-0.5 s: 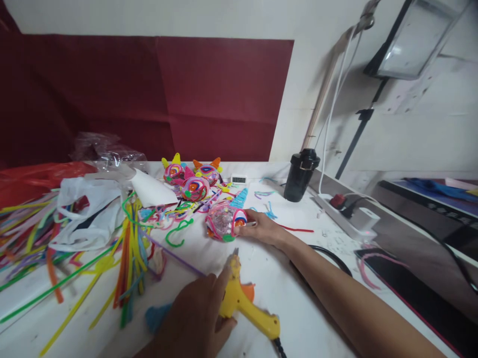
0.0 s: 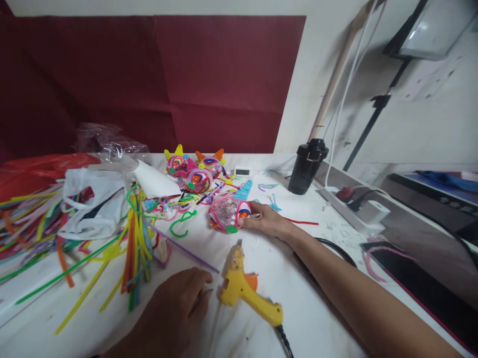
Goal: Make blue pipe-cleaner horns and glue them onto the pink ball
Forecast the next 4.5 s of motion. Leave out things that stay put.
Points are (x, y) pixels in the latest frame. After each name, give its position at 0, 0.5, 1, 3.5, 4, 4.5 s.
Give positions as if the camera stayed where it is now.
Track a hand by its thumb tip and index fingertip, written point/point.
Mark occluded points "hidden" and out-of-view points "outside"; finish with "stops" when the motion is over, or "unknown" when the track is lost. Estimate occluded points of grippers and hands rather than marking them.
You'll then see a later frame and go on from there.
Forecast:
yellow hot glue gun: (243, 289) (243, 289) (243, 289) (251, 256) (243, 244) (240, 244)
left hand: (203, 290)/(211, 290) (218, 228)/(211, 199) (223, 226)/(217, 198) (227, 225)/(221, 198) stops
right hand: (239, 222)/(239, 209) (239, 222)/(237, 209) (241, 221)/(241, 207) (257, 265)/(250, 250) (249, 254)/(241, 232) (248, 249)/(241, 240)

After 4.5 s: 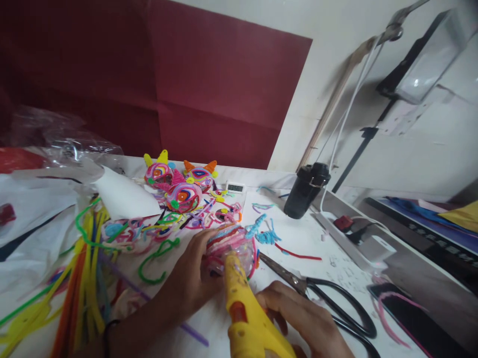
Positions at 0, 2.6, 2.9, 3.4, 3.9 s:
yellow hot glue gun: (249, 320) hidden (235, 324) (233, 323) (231, 324)

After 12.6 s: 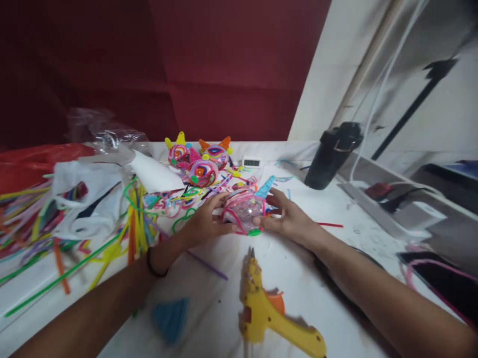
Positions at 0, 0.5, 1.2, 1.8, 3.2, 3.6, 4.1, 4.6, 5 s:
blue pipe-cleaner horn: (171, 319) (171, 319) (200, 217) (219, 199) (223, 200) (222, 202) stops
left hand: (237, 229)/(230, 196) (183, 291)/(179, 279) (204, 221)/(197, 218) (216, 200)/(214, 193) (220, 200)/(221, 195) (220, 201)/(223, 197) (219, 201)/(223, 195) (219, 203)/(221, 186) (218, 204)/(221, 186)
right hand: (253, 221)/(260, 190) (253, 223)/(256, 200) (253, 223)/(255, 196) (252, 222)/(254, 190) stops

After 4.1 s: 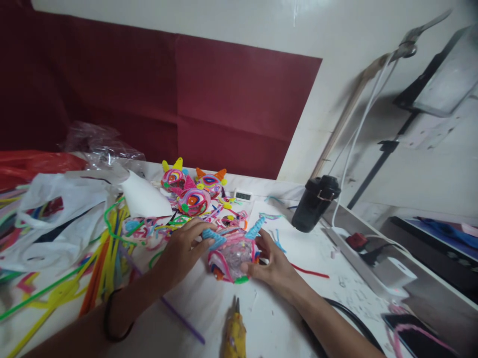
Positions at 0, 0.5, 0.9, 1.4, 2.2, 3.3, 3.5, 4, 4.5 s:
left hand: (211, 237)/(216, 230) (212, 239)/(215, 220) (210, 240)/(215, 220) (211, 239)/(214, 218) (214, 233)/(219, 207) (217, 234)/(222, 206) (217, 234)/(222, 206) (215, 233)/(221, 204) (216, 234)/(221, 203)
right hand: (242, 267)/(249, 226) (241, 266)/(248, 226) (242, 267)/(249, 226) (241, 269)/(248, 226) (247, 260)/(246, 228) (261, 261)/(260, 235) (259, 261)/(259, 233) (259, 262)/(257, 234) (258, 239)/(257, 225)

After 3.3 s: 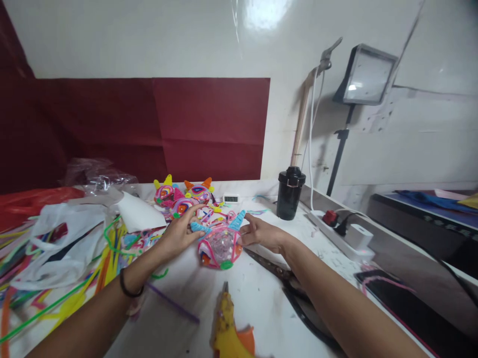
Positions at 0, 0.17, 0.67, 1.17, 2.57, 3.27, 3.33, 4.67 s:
left hand: (202, 231)/(204, 207) (202, 231)/(204, 207) (200, 230)/(203, 206) (201, 230)/(202, 205) (203, 228)/(204, 228) (205, 230)/(205, 231) stops
right hand: (239, 244)/(239, 225) (237, 245)/(238, 224) (236, 245)/(236, 225) (234, 227)/(235, 217) (231, 226)/(237, 219) (229, 227)/(236, 222) stops

